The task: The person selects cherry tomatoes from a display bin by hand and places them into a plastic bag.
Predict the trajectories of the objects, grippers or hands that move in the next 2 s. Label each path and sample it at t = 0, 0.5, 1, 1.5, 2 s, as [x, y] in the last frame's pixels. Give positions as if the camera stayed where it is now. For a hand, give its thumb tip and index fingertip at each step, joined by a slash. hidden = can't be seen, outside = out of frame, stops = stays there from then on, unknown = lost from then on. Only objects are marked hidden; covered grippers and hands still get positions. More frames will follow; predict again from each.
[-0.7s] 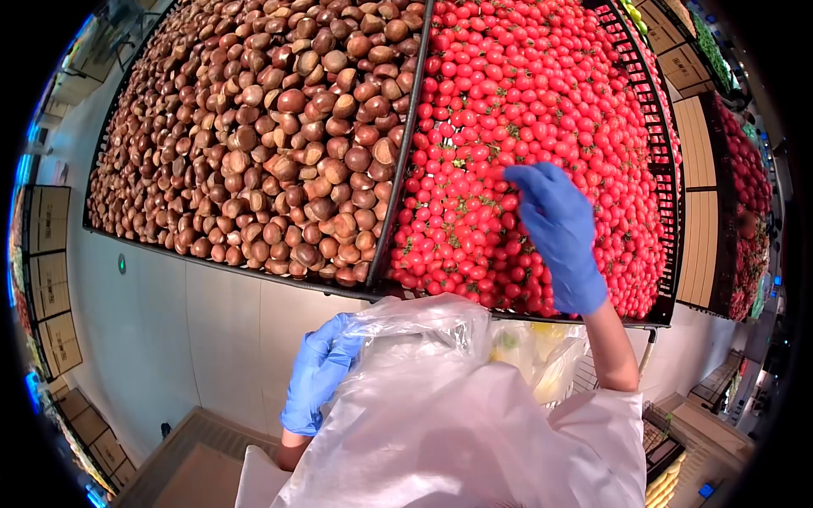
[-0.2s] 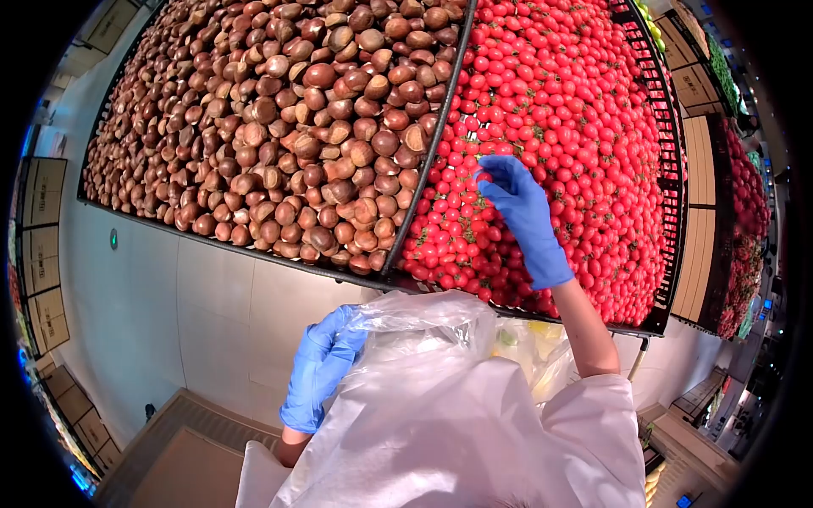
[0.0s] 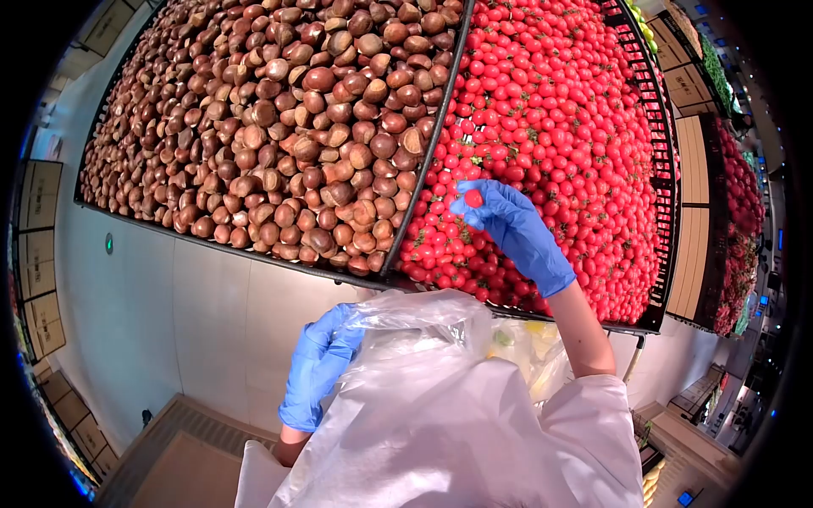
clear plastic bag: [419, 324] [403, 332] [412, 338] [379, 338] [411, 327]
red cherry tomato: [474, 198] [449, 216] hidden hidden hidden
left hand: [358, 330]/[355, 310] [350, 342]/[354, 332] [357, 358]/[362, 355] [288, 375]/[296, 361] [313, 343]/[320, 341]
right hand: [488, 189]/[465, 188] [448, 220]/[451, 209] [469, 237]/[470, 228] [532, 187]/[530, 183] [472, 149]/[476, 145]

